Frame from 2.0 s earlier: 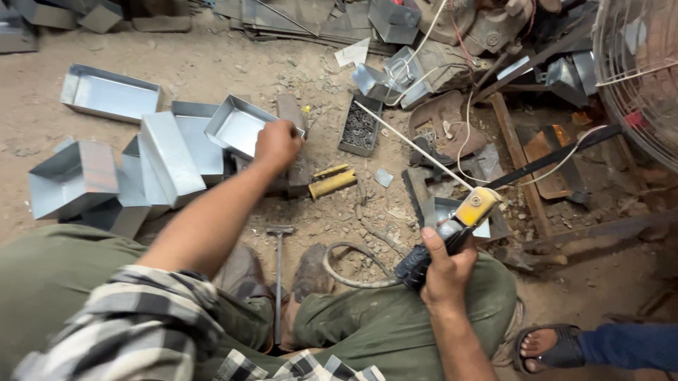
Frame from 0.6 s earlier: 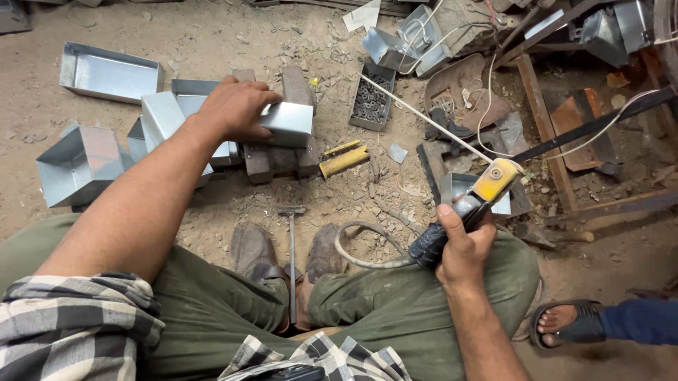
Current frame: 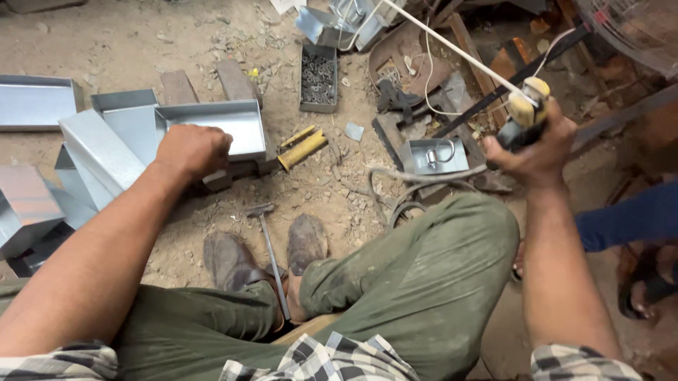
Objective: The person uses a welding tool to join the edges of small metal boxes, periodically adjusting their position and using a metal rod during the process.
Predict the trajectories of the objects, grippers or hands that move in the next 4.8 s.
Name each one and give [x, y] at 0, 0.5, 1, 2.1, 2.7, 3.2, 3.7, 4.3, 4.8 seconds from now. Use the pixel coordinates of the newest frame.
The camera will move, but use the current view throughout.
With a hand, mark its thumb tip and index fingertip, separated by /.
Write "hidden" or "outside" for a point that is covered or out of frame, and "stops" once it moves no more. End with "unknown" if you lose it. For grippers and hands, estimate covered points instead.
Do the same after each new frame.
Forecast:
open galvanized metal box: [212, 131] [227, 127] [227, 124] [208, 128] [213, 127] [211, 126] [217, 122] [221, 123] [210, 150]
yellow and black welding electrode holder with rod: [523, 119] [441, 174] [373, 220] stops
T-shaped metal rod hammer: [272, 259] [272, 259] [272, 259] [277, 268] [262, 261] [320, 188] [294, 170] [306, 174] [317, 159]
left hand: [223, 161]/[218, 155] [237, 155]/[226, 151] [236, 150]/[229, 149] [225, 164]/[203, 91] [227, 159]/[208, 89] [234, 160]/[203, 91] [230, 156]/[203, 93] [233, 157]/[206, 92] [220, 164]/[215, 112]
right hand: [488, 144]/[522, 114] [428, 209]/[445, 203] [423, 209]/[434, 201] [273, 258]/[276, 247] [252, 251]/[249, 255] [300, 187]/[293, 184] [294, 174]/[286, 163] [290, 171]/[286, 164] [304, 146]/[302, 148]

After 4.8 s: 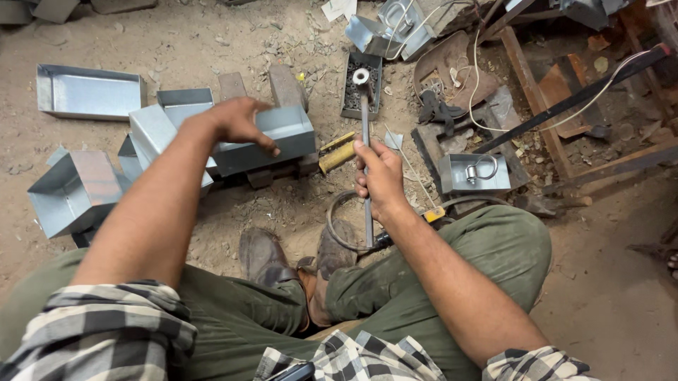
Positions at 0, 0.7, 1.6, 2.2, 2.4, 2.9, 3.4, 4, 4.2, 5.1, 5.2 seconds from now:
open galvanized metal box: [263, 140] [265, 124] [265, 126] [263, 124] [262, 122] [263, 124] [257, 122] [267, 144] [258, 134] [242, 141] [239, 142]
T-shaped metal rod hammer: [367, 157] [350, 153] [361, 148] [365, 151] [345, 165] [361, 148] [342, 165] [357, 164] [353, 160] [355, 157] [362, 157]
left hand: [272, 154]/[269, 104] [277, 101]/[272, 100] [277, 106]/[271, 107] [275, 104]/[268, 104] [276, 102]/[268, 103] [276, 107]/[268, 106] [274, 106]/[267, 107] [280, 151]/[265, 119] [271, 158]/[257, 125] [242, 122]/[241, 101] [232, 126]/[234, 120]
right hand: [357, 143]/[354, 145] [348, 144]/[337, 153] [353, 142]/[342, 153] [358, 153]/[350, 161] [345, 156]/[339, 166] [354, 154]/[345, 150] [348, 156]/[344, 156] [342, 164]/[340, 163] [341, 162]/[341, 156] [339, 153]/[338, 156] [346, 154]/[346, 160]

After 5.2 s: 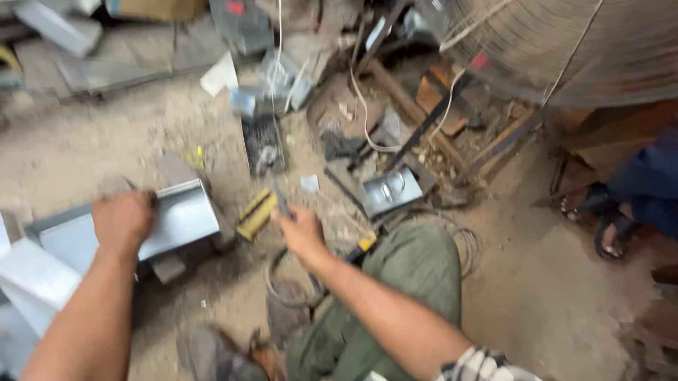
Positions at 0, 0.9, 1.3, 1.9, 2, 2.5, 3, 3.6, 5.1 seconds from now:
open galvanized metal box: [161, 221] [174, 198] [170, 196] [173, 195] [175, 194] [175, 196] [191, 190] [194, 194] [181, 196]
T-shaped metal rod hammer: [288, 217] [255, 210] [246, 212] [248, 312] [250, 310] [245, 332] stops
left hand: [150, 207]/[153, 200] [181, 191]/[185, 178] [178, 191]/[184, 178] [187, 199]/[188, 177] [188, 201]/[189, 178] [187, 200]/[188, 175] [207, 204]/[208, 173] [211, 207]/[211, 172] [195, 209]/[198, 171]
right hand: [272, 217]/[274, 222] [267, 210]/[259, 211] [257, 205]/[255, 212] [253, 310]/[252, 290] [249, 316]/[252, 287] [331, 200]/[328, 174] [393, 285]/[393, 275] [376, 296]/[376, 289] [360, 289]/[360, 289]

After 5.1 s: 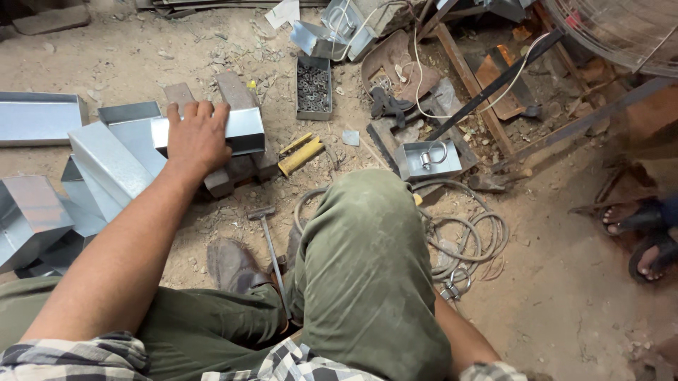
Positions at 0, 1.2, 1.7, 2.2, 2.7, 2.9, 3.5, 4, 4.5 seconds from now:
open galvanized metal box: [208, 132] [213, 148] [207, 135] [208, 148] [203, 122] [209, 113] [209, 111] [189, 118] [190, 116]
yellow and black welding electrode holder with rod: [422, 197] [468, 111] [433, 188] [423, 190] [422, 202] [419, 204] [427, 215] [411, 205] [411, 203]
left hand: [222, 146]/[222, 107] [206, 160]/[201, 116] [193, 136]/[186, 113] [199, 159]/[189, 131] [184, 131]/[185, 100] [192, 125]/[195, 84] [188, 116]/[194, 83] [164, 129]/[157, 85] [168, 131]/[163, 93]
right hand: [385, 233]/[384, 233] [451, 134]/[471, 102] [402, 208]/[425, 174] [395, 207]/[415, 175] [397, 214]/[411, 185] [395, 216]/[407, 192] [403, 225]/[412, 202] [393, 214]/[403, 194] [392, 213]/[402, 192]

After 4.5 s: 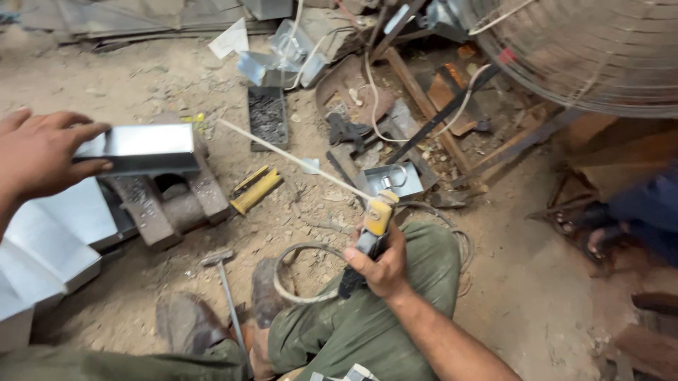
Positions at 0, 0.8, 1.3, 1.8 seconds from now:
open galvanized metal box: [136, 149] [153, 143] stops
left hand: [109, 167]/[103, 126] [131, 150]/[126, 117] stops

